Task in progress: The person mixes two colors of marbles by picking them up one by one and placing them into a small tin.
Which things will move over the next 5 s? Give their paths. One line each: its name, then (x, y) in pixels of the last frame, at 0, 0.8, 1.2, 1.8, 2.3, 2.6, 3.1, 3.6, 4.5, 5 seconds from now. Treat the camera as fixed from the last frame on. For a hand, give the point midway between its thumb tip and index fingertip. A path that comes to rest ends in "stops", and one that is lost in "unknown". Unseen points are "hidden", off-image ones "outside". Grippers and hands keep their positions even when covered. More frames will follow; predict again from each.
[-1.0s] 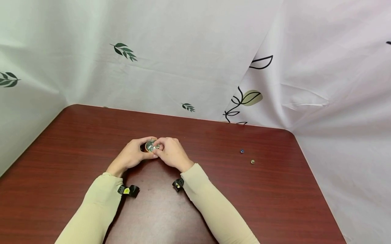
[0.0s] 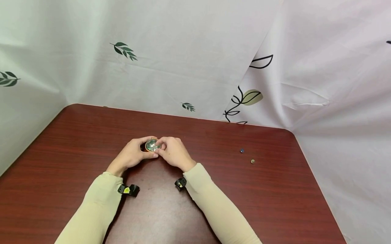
right hand: (151, 149) (162, 147) (170, 148) (184, 149) (200, 150) (208, 151) (221, 153) (234, 155) (249, 161) (251, 162)

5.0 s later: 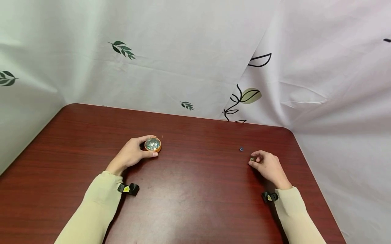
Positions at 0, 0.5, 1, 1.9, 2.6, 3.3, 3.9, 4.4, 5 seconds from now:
yellowish glass marble: (252, 159) (252, 159) (252, 159) (251, 158) (246, 155) (232, 150) (217, 148) (202, 147) (190, 145)
right hand: (250, 161) (250, 162) (250, 162) (249, 160) (244, 158) (230, 153) (214, 151) (199, 150) (186, 148)

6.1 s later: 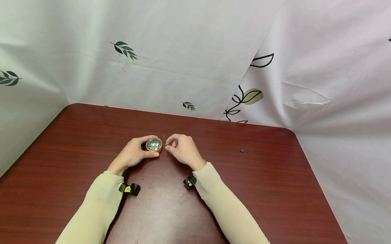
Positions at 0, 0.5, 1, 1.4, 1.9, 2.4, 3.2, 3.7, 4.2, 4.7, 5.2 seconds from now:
yellowish glass marble: (167, 144) (160, 143) (158, 144) hidden hidden hidden hidden hidden hidden hidden hidden
right hand: (162, 146) (155, 145) (152, 146) (154, 146) (161, 145) (168, 144) (181, 144) (189, 145) (200, 145) (211, 145) (221, 148)

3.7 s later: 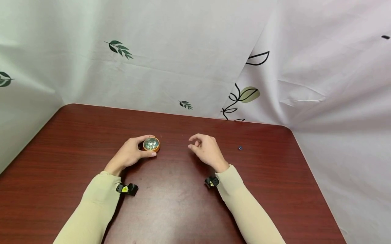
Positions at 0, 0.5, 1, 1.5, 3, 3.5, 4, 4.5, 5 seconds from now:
right hand: (186, 144) (197, 144) (208, 144) (219, 146) (239, 149) stops

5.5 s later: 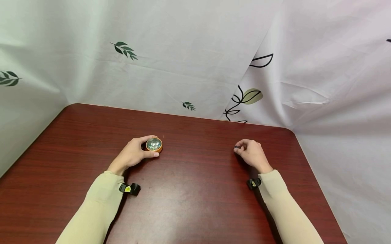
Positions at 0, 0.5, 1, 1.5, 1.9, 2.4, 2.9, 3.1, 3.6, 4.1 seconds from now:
blue glass marble: (236, 147) (229, 146) (217, 146) (204, 146) (195, 146) (186, 146) (175, 145) (171, 145) (163, 144) (159, 145)
right hand: (234, 150) (227, 149) (214, 148) (200, 148) (191, 149) (182, 148) (170, 147) (165, 147) (158, 146) (152, 146)

